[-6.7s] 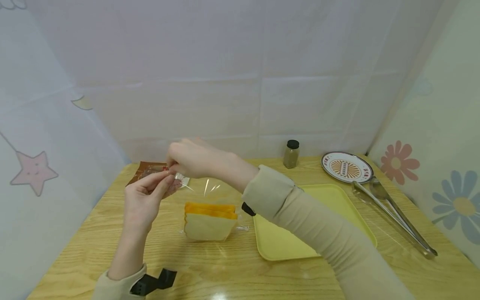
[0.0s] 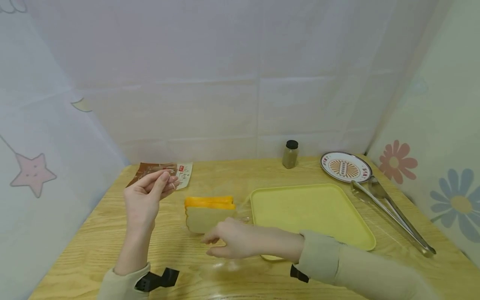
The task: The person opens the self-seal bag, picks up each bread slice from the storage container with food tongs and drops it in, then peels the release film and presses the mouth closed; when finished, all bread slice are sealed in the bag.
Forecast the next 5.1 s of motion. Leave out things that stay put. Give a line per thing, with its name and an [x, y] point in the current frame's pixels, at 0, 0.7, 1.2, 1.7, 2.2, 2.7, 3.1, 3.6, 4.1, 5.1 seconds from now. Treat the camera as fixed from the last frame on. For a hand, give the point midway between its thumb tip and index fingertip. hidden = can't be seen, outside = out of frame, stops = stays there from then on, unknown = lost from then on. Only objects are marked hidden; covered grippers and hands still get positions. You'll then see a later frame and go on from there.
left hand: [163, 172] [163, 172] [163, 172] [161, 173] [162, 174] [162, 179] [162, 182] [161, 187] [159, 193] [168, 188]
right hand: [198, 248] [255, 169] [244, 178] [239, 177] [242, 174] [243, 175] [246, 175] [248, 180] [249, 183] [242, 184]

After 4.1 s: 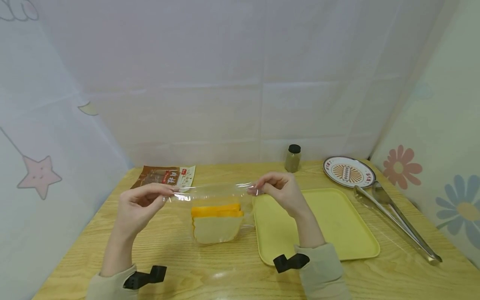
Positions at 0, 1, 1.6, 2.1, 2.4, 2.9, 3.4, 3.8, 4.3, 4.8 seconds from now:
left hand: [163, 196] [171, 191] [172, 188] stops
right hand: [251, 187] [244, 187] [249, 182] [250, 184] [249, 184] [233, 184] [201, 186] [186, 188] [187, 191] [204, 193]

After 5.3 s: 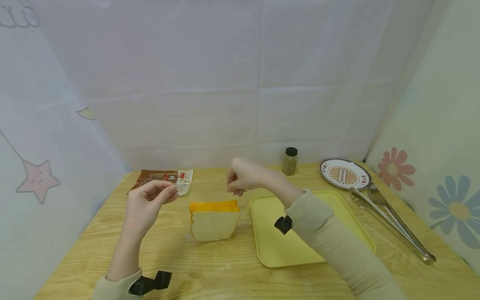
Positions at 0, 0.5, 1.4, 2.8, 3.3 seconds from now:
clear self-seal bag with bread slices: [215, 212] [213, 210] [209, 212] [212, 234] [211, 231]
left hand: [168, 187] [166, 186] [150, 180] [179, 192] [181, 194]
right hand: [223, 192] [242, 185] [248, 177] [237, 194] [238, 196]

